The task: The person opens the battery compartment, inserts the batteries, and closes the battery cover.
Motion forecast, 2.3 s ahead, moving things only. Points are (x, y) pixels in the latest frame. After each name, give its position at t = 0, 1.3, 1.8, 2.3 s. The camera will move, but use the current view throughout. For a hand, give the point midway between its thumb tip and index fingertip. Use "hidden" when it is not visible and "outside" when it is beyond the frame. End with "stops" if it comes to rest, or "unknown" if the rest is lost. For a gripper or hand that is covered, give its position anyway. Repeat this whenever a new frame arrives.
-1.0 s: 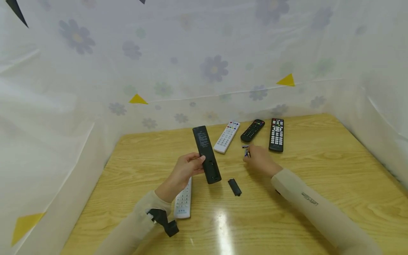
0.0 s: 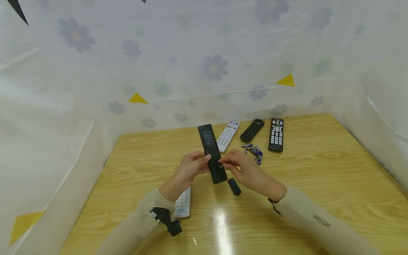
right hand: (224, 165) (220, 174) (224, 169) (258, 159)

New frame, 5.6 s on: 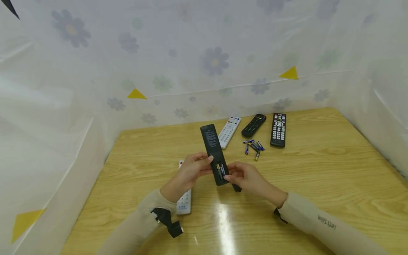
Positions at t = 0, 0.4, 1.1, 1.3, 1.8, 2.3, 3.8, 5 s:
long black remote control: (215, 154) (212, 153) (212, 154) (212, 154) (212, 154) (214, 154) (217, 153) (206, 162)
black battery cover: (237, 188) (235, 182) (234, 179) (235, 174) (229, 156) (225, 166) (221, 171) hidden
left hand: (216, 158) (212, 156) (213, 157) (213, 156) (212, 156) (214, 158) (217, 157) (203, 167)
right hand: (227, 174) (234, 181) (240, 182) (239, 174) (237, 156) (229, 160) (224, 165) (212, 168)

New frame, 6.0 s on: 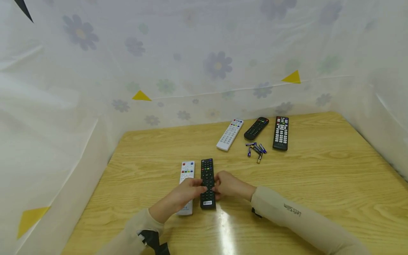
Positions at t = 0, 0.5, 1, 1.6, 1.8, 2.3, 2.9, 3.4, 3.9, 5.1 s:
white remote control: (230, 135) (230, 135) (230, 135) (230, 135) (230, 135) (232, 135) (230, 132) (225, 135) (228, 128) (229, 150)
white battery cover: hidden hidden hidden hidden hidden hidden hidden hidden (225, 143) (231, 167)
left hand: (207, 185) (208, 187) (207, 187) (214, 152) (221, 142) (231, 139) (230, 141) (223, 137) (225, 134) (227, 160)
right hand: (215, 187) (215, 189) (215, 190) (229, 182) (236, 180) (245, 181) (243, 181) (244, 181) (248, 172) (232, 169)

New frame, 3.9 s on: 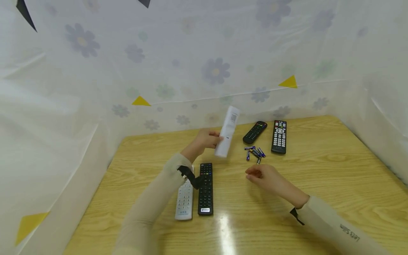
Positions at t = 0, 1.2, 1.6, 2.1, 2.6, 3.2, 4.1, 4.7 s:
white remote control: (227, 132) (228, 154) (225, 154) (226, 155) (221, 150) (209, 152) (213, 156) (214, 158)
white battery cover: (224, 147) (230, 171) (228, 170) (230, 170) (230, 163) (238, 178) (243, 191) (243, 191)
left hand: (224, 138) (226, 163) (224, 164) (225, 164) (222, 160) (209, 161) (213, 165) (214, 166)
right hand: (247, 175) (231, 172) (228, 173) (229, 169) (228, 160) (240, 181) (247, 182) (259, 166)

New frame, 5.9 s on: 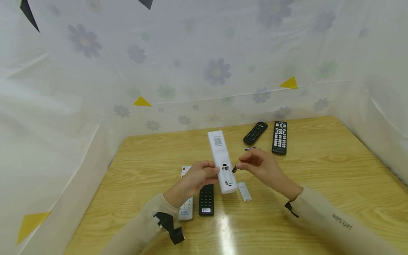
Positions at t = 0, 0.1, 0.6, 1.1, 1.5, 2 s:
black and gold battery: (235, 169) (231, 171) (227, 178) (225, 176) (225, 175) (222, 172)
right hand: (241, 165) (237, 167) (229, 174) (227, 181) (227, 180) (242, 157)

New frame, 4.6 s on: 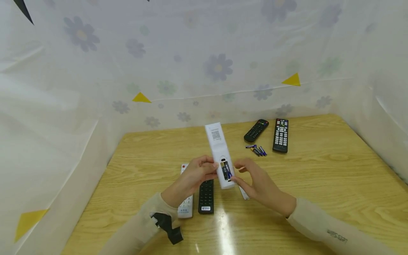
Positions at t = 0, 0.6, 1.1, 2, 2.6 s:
white battery cover: (245, 193) (245, 193) (243, 188) (243, 176) (244, 153)
right hand: (234, 172) (235, 170) (245, 192) (250, 176) (251, 151)

